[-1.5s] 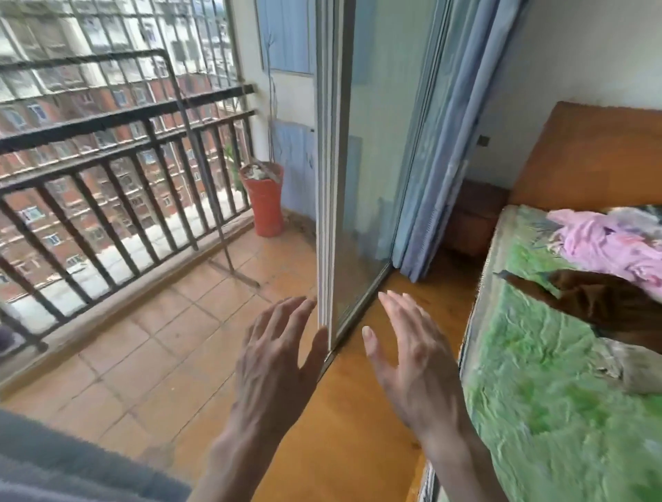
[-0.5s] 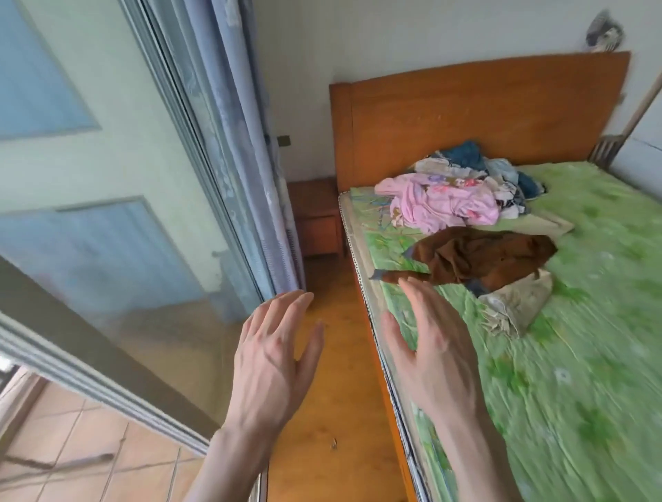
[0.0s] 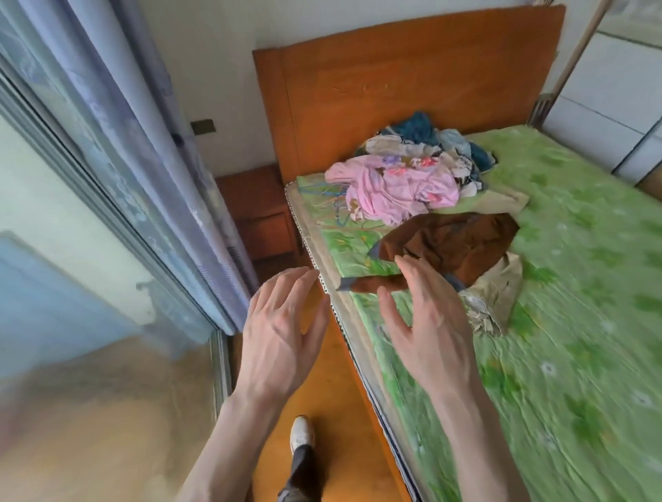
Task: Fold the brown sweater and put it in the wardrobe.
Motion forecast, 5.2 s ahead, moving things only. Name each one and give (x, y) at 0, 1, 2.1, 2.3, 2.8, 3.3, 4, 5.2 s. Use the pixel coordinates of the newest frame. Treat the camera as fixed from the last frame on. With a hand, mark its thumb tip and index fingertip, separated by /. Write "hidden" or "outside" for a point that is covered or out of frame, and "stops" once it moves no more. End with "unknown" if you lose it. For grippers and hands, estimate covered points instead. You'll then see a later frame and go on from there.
brown sweater with gray collar: (455, 243) (455, 243) (455, 243) (455, 243) (457, 207) (428, 177) (453, 138) (571, 189)
left hand: (323, 297)/(316, 276) (400, 156)/(404, 148) (442, 223)/(445, 223) (450, 230)/(447, 227) (450, 214)/(450, 209) (434, 147)/(436, 148) (468, 88)/(475, 95) (622, 81)/(607, 95)
right hand: (385, 289)/(401, 260) (439, 156)/(457, 157) (447, 235)/(457, 238) (444, 235)/(453, 237) (455, 220)/(463, 214) (441, 183)/(444, 174) (493, 162)/(495, 156) outside

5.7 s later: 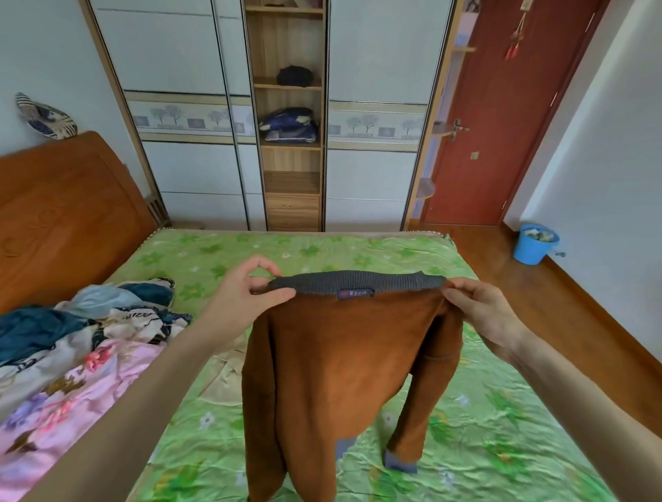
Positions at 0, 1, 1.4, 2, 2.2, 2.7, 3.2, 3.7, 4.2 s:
brown sweater with gray collar: (336, 362) (391, 406) (354, 392) (338, 368) (352, 345) (471, 324) (538, 290) (533, 334) (562, 414)
left hand: (291, 292)/(278, 279) (397, 282)/(410, 292) (374, 288)/(389, 294) (251, 272)/(249, 270) (244, 245)/(243, 248) (348, 268)/(351, 265) (432, 187)/(407, 198) (429, 279)/(406, 300) (421, 289)/(401, 309)
right hand: (444, 292)/(436, 292) (396, 275)/(374, 277) (426, 334)/(414, 296) (423, 279)/(446, 295) (448, 272)/(455, 280) (566, 242)/(566, 236) (594, 180)/(600, 185) (634, 293)/(629, 301) (615, 306)/(609, 307)

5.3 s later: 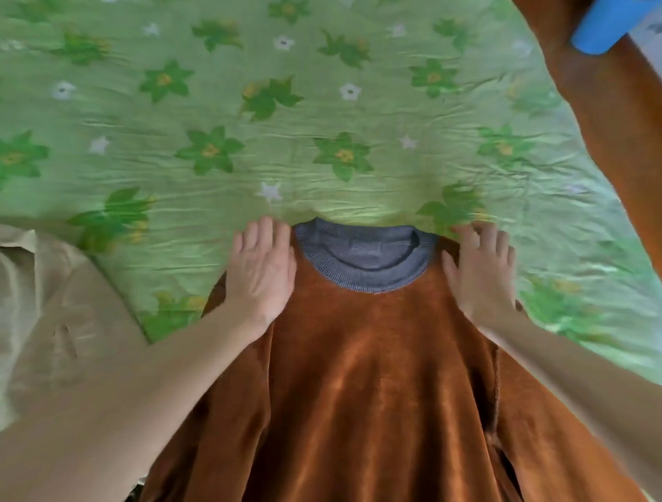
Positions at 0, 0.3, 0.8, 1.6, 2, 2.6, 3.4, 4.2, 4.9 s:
brown sweater with gray collar: (372, 388) (370, 394) (370, 394) (381, 405) (369, 396) (377, 394) (409, 387) (411, 386) (446, 423)
left hand: (286, 251)/(274, 233) (327, 297)/(304, 251) (332, 298)/(310, 252) (527, 365)/(513, 320) (551, 372)/(530, 316) (552, 364)/(527, 320) (658, 483)/outside outside outside
right hand: (448, 256)/(458, 238) (405, 288)/(419, 253) (404, 282)/(413, 248) (641, 361)/(654, 385) outside outside outside outside outside

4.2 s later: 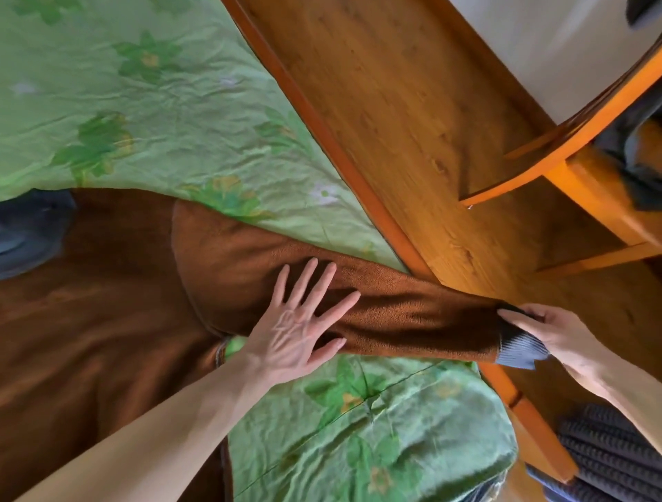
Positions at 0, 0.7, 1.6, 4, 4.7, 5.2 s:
brown sweater with gray collar: (119, 342) (41, 374) (28, 419) outside outside outside
left hand: (344, 337)/(355, 288) (319, 272)/(333, 286) outside outside outside outside
right hand: (500, 315)/(505, 328) (372, 264)/(347, 257) (118, 232)/(144, 229) outside outside outside

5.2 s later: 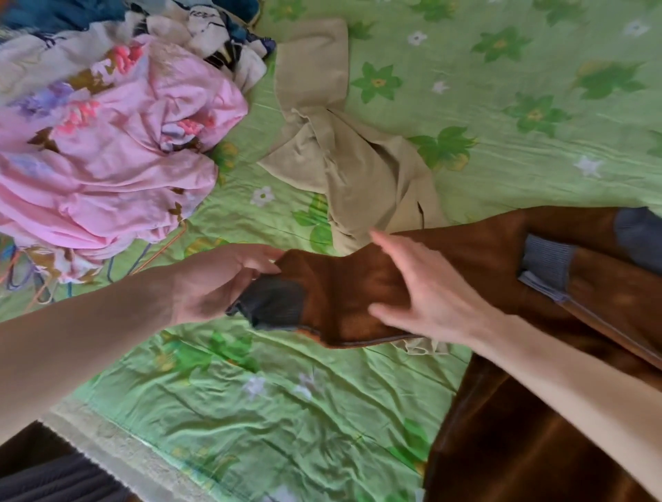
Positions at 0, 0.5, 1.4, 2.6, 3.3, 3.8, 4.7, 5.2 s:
brown sweater with gray collar: (559, 352) outside outside (619, 464) outside outside outside (648, 407)
left hand: (275, 274)/(290, 263) (495, 180)/(502, 207) (550, 217)/(541, 225) (498, 449)/(505, 405) outside outside (474, 380)/(486, 384) (486, 342)/(493, 336)
right hand: (371, 307)/(374, 227) (560, 232)/(540, 229) outside outside outside outside outside outside

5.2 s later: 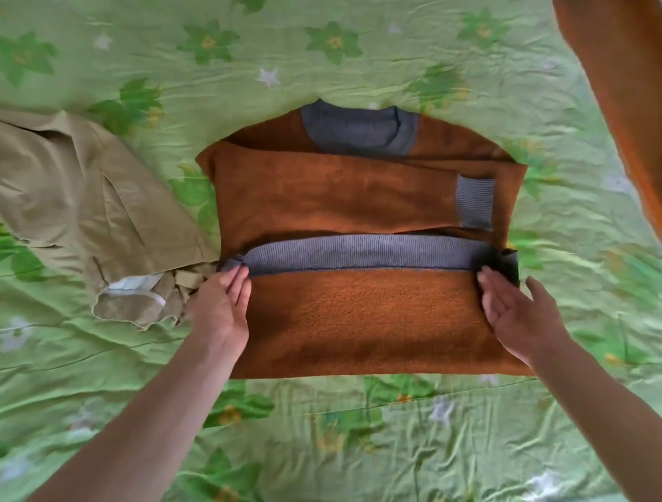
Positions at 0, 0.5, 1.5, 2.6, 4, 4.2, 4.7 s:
brown sweater with gray collar: (367, 254) (368, 248) (375, 251) (375, 268) (380, 199) (372, 192) (374, 190)
left hand: (233, 275)/(235, 266) (300, 299)/(285, 265) (257, 170)/(272, 150) (295, 245)/(293, 232) (207, 161)/(217, 175) (210, 142)/(206, 164) (237, 129)/(218, 127)
right hand: (518, 280)/(486, 273) (470, 271)/(478, 255) (467, 141)/(459, 137) (474, 230)/(470, 215) (541, 148)/(528, 156) (507, 128)/(508, 144) (482, 141)/(499, 111)

